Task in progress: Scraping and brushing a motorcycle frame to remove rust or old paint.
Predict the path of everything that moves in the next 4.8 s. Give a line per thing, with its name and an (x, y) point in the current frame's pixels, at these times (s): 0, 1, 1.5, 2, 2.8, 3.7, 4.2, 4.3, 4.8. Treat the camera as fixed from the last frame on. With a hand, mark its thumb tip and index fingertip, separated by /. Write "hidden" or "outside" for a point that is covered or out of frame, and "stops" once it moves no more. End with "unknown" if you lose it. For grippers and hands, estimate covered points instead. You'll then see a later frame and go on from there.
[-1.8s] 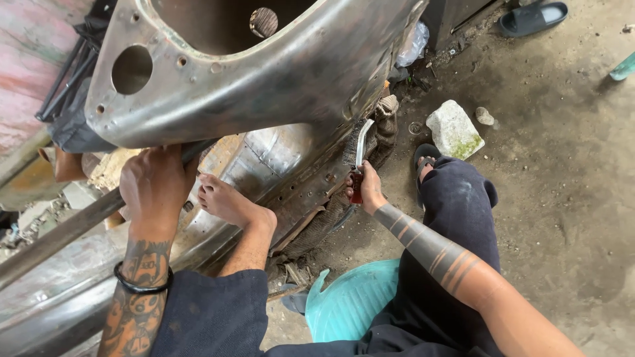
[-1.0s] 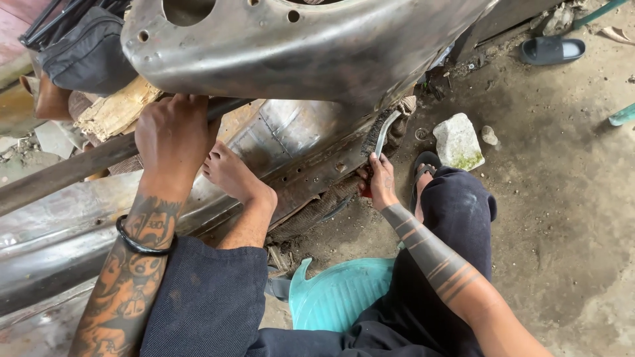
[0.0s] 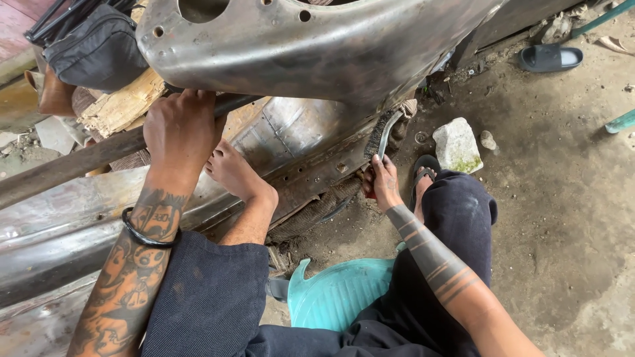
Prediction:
wire brush with red handle: (380, 152) (378, 155) (380, 153) (380, 152) (381, 153) (364, 159) (381, 146) (371, 157) (378, 149)
right hand: (376, 157)/(373, 164) (374, 157)/(371, 166) (374, 158)/(372, 167) (375, 157)/(372, 165) (376, 157)/(373, 165) (362, 160)/(355, 165) (373, 150)/(367, 155) (367, 155)/(361, 161) (371, 153)/(367, 160)

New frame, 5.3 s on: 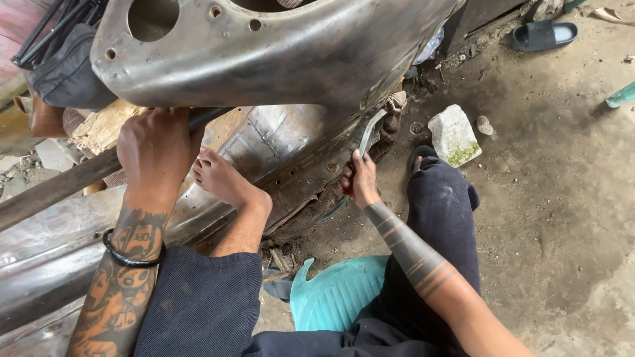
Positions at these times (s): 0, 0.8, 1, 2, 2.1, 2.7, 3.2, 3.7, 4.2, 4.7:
wire brush with red handle: (361, 151) (364, 149) (371, 143) (371, 142) (364, 151) (368, 147) (370, 146) (365, 152) (364, 150) (372, 142)
left hand: (203, 121)/(177, 130) (203, 120)/(179, 128) (202, 120)/(178, 128) (202, 119)/(179, 127) (203, 119)/(179, 127) (203, 120)/(178, 126) (202, 121)/(178, 128) (198, 122)/(181, 113) stops

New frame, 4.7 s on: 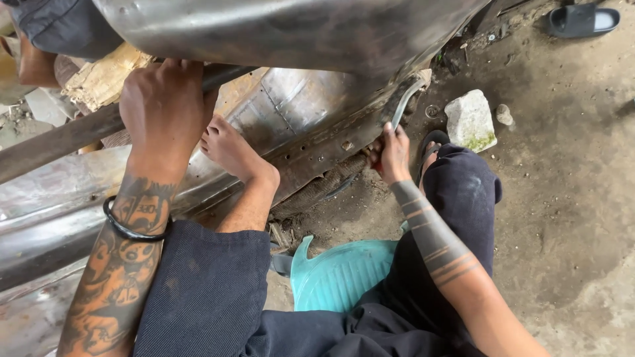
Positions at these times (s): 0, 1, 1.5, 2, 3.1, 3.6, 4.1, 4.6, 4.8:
wire brush with red handle: (395, 122) (389, 124) (383, 126) (376, 130) (405, 102) (395, 109) (388, 117) (402, 107) (398, 109)
left hand: (211, 78)/(189, 70) (211, 76)/(190, 73) (211, 78)/(191, 77) (205, 80)/(189, 76) (213, 75)/(190, 104) (216, 76)/(186, 106) (209, 84)/(185, 104) (216, 84)/(178, 106) (215, 85)/(179, 108)
right hand: (388, 126)/(382, 136) (381, 129)/(374, 137) (375, 130)/(369, 138) (372, 127)/(363, 137) (396, 103)/(386, 115) (388, 111)/(379, 122) (385, 112)/(374, 123) (393, 107)/(381, 114) (389, 110)/(377, 111)

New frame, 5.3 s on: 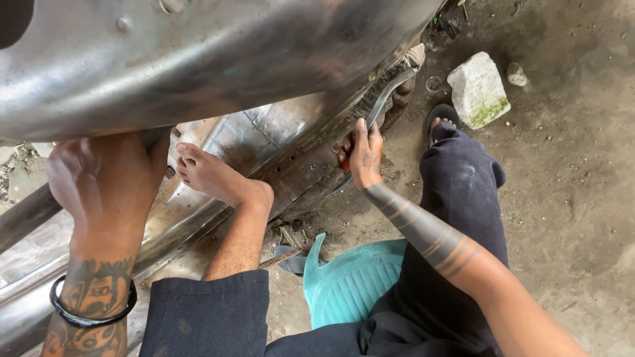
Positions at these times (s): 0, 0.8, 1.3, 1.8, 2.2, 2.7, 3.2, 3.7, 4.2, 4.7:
wire brush with red handle: (372, 114) (378, 110) (380, 110) (371, 117) (373, 114) (363, 127) (363, 123) (358, 134) (375, 112) (374, 116)
left hand: (168, 118)/(130, 147) (170, 116)/(133, 142) (172, 115)/(137, 150) (169, 116)/(137, 146) (167, 114)/(136, 153) (168, 113)/(139, 148) (165, 114)/(137, 149) (162, 118)/(130, 139) (167, 121)/(127, 116) (163, 118)/(127, 126)
right hand: (366, 114)/(354, 124) (368, 116)/(360, 126) (367, 116)/(358, 128) (364, 119)/(354, 130) (364, 118)/(354, 131) (356, 125)/(346, 139) (353, 131)/(349, 142) (346, 143)/(340, 155) (363, 118)/(351, 129) (365, 116)/(356, 131)

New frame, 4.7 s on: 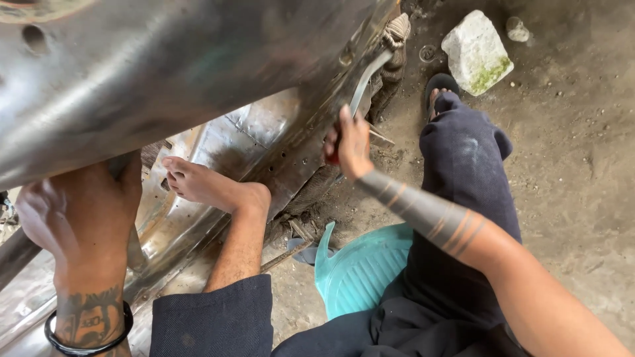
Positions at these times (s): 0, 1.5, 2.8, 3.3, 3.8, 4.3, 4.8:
wire brush with red handle: (355, 102) (364, 92) (358, 100) (364, 88) (365, 87) (368, 81) (378, 69)
left hand: (132, 139)/(96, 153) (133, 136)/(96, 153) (131, 138)/(95, 154) (130, 138)/(90, 141) (130, 141)/(87, 143) (130, 141)/(88, 143) (127, 140)/(93, 154)
right hand: (346, 104)/(338, 121) (353, 99)/(345, 113) (348, 102)/(344, 117) (354, 89)/(348, 103) (358, 89)/(349, 103) (361, 80)/(351, 91) (368, 72)/(356, 84)

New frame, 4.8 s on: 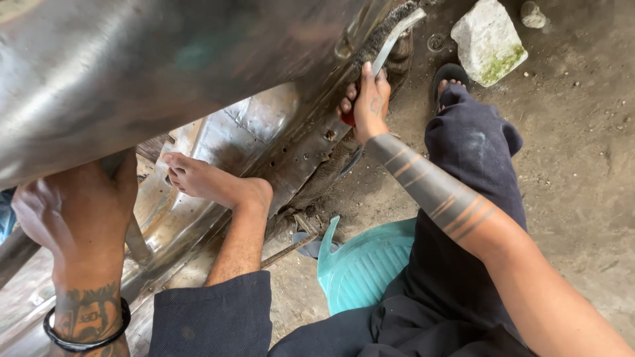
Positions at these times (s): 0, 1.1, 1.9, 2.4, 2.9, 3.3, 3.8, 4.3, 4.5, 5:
wire brush with red handle: (378, 62) (357, 100) (353, 103) (396, 37) (525, 5) (506, 21) (460, 22) (397, 57) (384, 59) (371, 70)
left hand: (125, 136)/(92, 151) (128, 138)/(89, 142) (130, 137)/(96, 153) (148, 151)/(116, 164) (134, 134)/(110, 137) (132, 139)/(97, 130) (139, 167)/(77, 145) (141, 164)/(81, 142) (138, 164)/(80, 144) (134, 164)/(78, 145)
right hand: (368, 66)/(355, 77) (348, 105)/(343, 117) (344, 105)/(336, 119) (389, 41)/(385, 57) (530, 12)/(508, 17) (494, 21)/(490, 24) (442, 29)/(435, 32) (386, 68)/(384, 67) (378, 77)/(376, 71) (360, 88)/(357, 84)

